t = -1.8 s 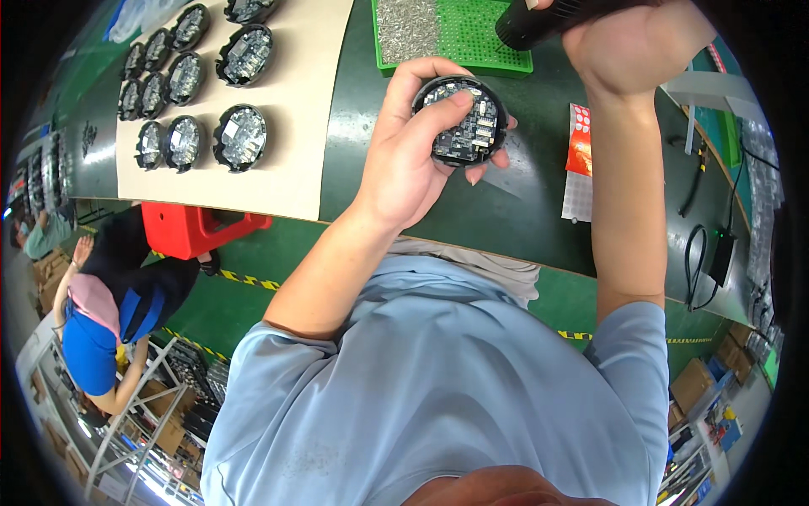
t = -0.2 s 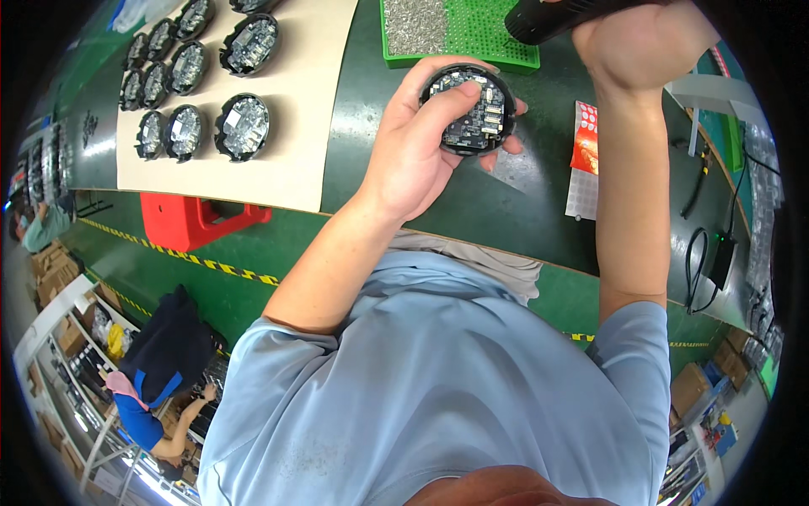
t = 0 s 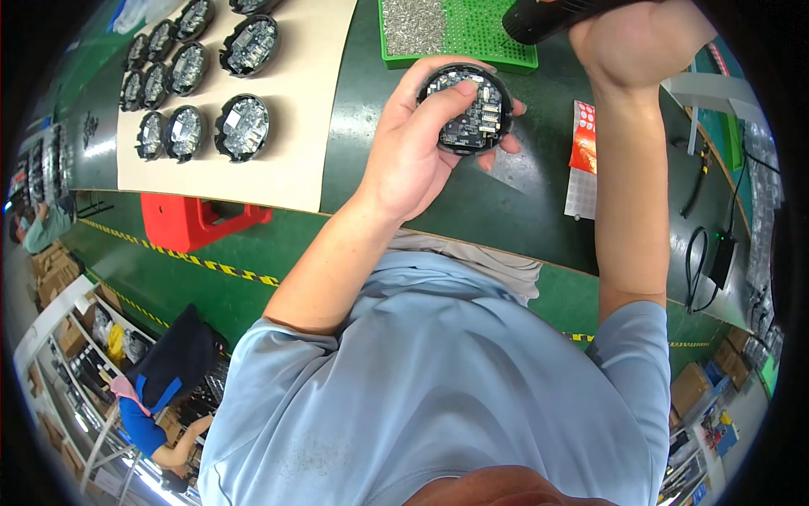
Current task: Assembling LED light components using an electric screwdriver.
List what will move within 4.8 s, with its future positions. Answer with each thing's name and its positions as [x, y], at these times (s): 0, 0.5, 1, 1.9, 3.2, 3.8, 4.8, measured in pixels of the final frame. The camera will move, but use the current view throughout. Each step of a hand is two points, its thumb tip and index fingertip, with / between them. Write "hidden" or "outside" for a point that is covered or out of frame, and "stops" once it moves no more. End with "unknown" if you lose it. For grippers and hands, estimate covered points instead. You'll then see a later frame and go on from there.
black electric screwdriver: [560, 9] [556, 12] [563, 14] [578, 34] [663, 49] [670, 28] hidden
round black housing with circuit board: [465, 110] [465, 108] [470, 107] [459, 106] [482, 138] [502, 177] hidden
left hand: [467, 81]/[487, 70] [460, 81]/[487, 70] [463, 80]/[490, 70] [471, 81]/[484, 69] [492, 116]/[500, 86] [498, 153]/[503, 98] unknown

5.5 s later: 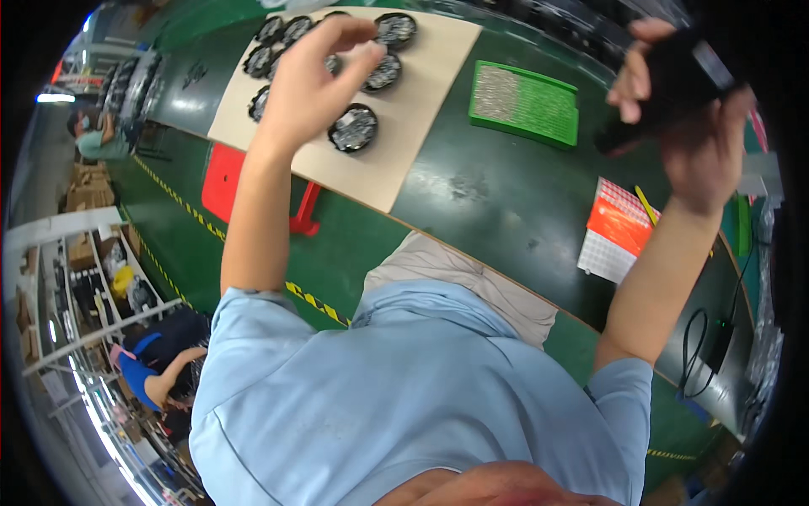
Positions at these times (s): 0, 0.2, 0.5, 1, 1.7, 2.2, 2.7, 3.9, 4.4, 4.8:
black electric screwdriver: [676, 82] [675, 93] [690, 124] [647, 113] hidden hidden [593, 114] [582, 99] [617, 98] [593, 107]
round black housing with circuit board: [353, 128] [353, 128] [368, 136] [478, 183] [513, 217] [515, 219] [519, 228] [519, 179] stops
left hand: [381, 55]/[370, 31] [361, 135]/[346, 94] [370, 164]/[360, 132] [467, 228]/[466, 176] [514, 199]/[539, 209] [524, 200]/[541, 209] [526, 225]/[549, 200] [526, 160]/[540, 148] [529, 159]/[549, 154] [530, 158]/[549, 155]

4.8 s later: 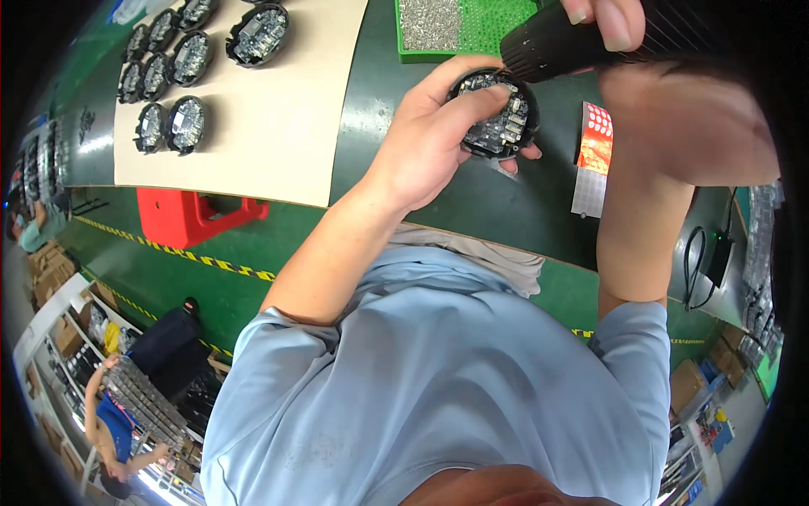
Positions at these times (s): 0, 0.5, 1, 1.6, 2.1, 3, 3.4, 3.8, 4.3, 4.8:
black electric screwdriver: [632, 30] [608, 27] [598, 26] [575, 20] [605, 35] [571, 25] [625, 29] [640, 46] [609, 40] [646, 50]
round black housing with circuit board: [492, 114] [498, 115] [496, 114] [493, 113] [499, 114] [493, 119] [481, 104] [473, 103] [473, 106] [482, 109]

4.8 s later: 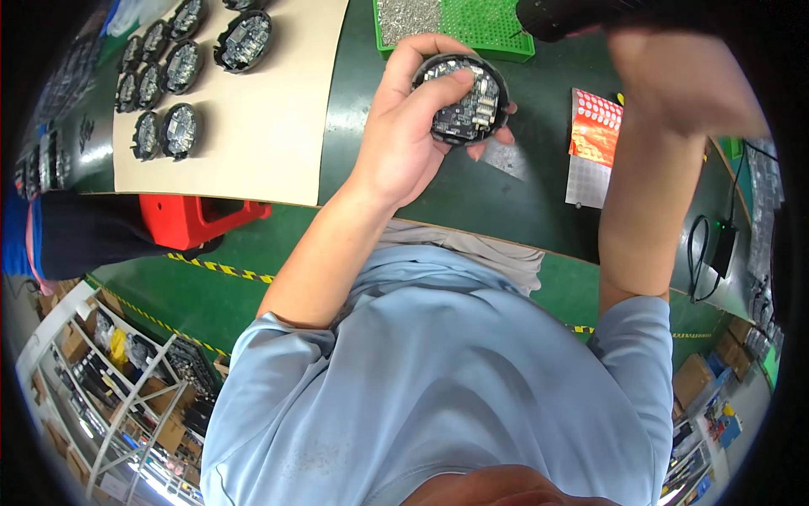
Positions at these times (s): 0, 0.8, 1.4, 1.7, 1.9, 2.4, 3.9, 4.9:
black electric screwdriver: [607, 13] outside [611, 19] [573, 14] [586, 16] [603, 23] [568, 41] [622, 60]
round black housing with circuit board: [460, 100] [456, 98] [455, 93] [456, 91] [460, 92] [474, 113] [466, 100] [459, 99]
left hand: [458, 71]/[465, 44] [454, 71]/[464, 49] [453, 70]/[464, 40] [456, 64]/[467, 41] [458, 61]/[467, 41] [461, 65]/[483, 61] [441, 47]/[472, 53] [446, 52]/[472, 52]

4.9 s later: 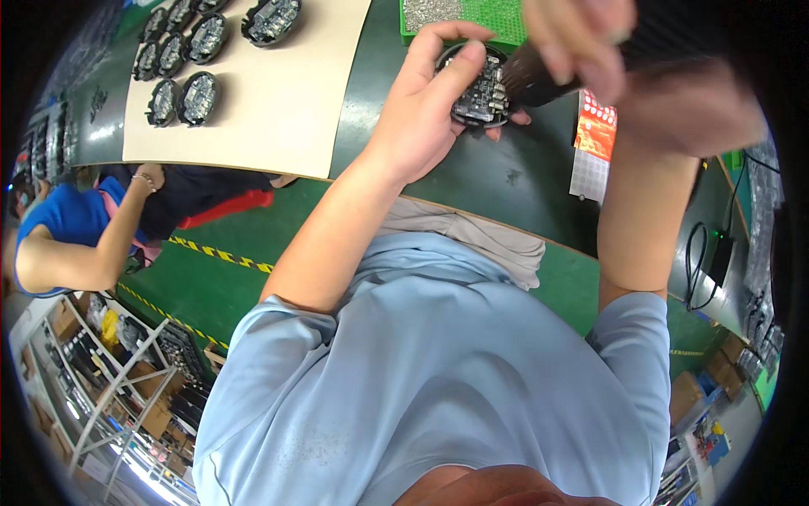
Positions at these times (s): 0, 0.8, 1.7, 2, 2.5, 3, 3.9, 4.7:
round black housing with circuit board: [477, 86] [536, 138] hidden hidden hidden hidden hidden hidden
left hand: [468, 42]/[492, 45] [541, 129]/[540, 68] unknown

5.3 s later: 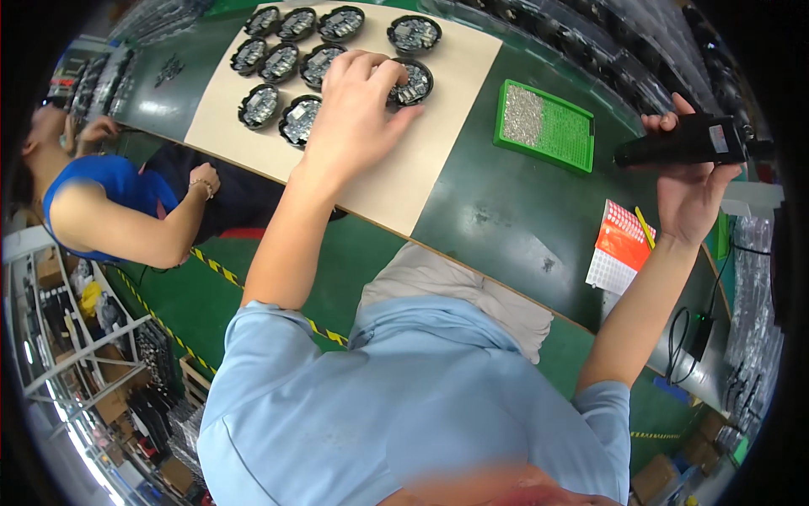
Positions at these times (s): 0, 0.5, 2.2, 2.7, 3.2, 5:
black electric screwdriver: [689, 142] [665, 147] hidden hidden hidden [648, 159]
round black housing with circuit board: [407, 83] [524, 189] [571, 236] [555, 196] [548, 191] [547, 192]
left hand: [412, 108]/[402, 76] [512, 230]/[519, 186] [572, 232]/[584, 205] [555, 182]/[559, 167] [547, 177]/[553, 161] [553, 174]/[566, 170]
right hand: [742, 172]/[671, 99] [537, 202]/[543, 177] unknown

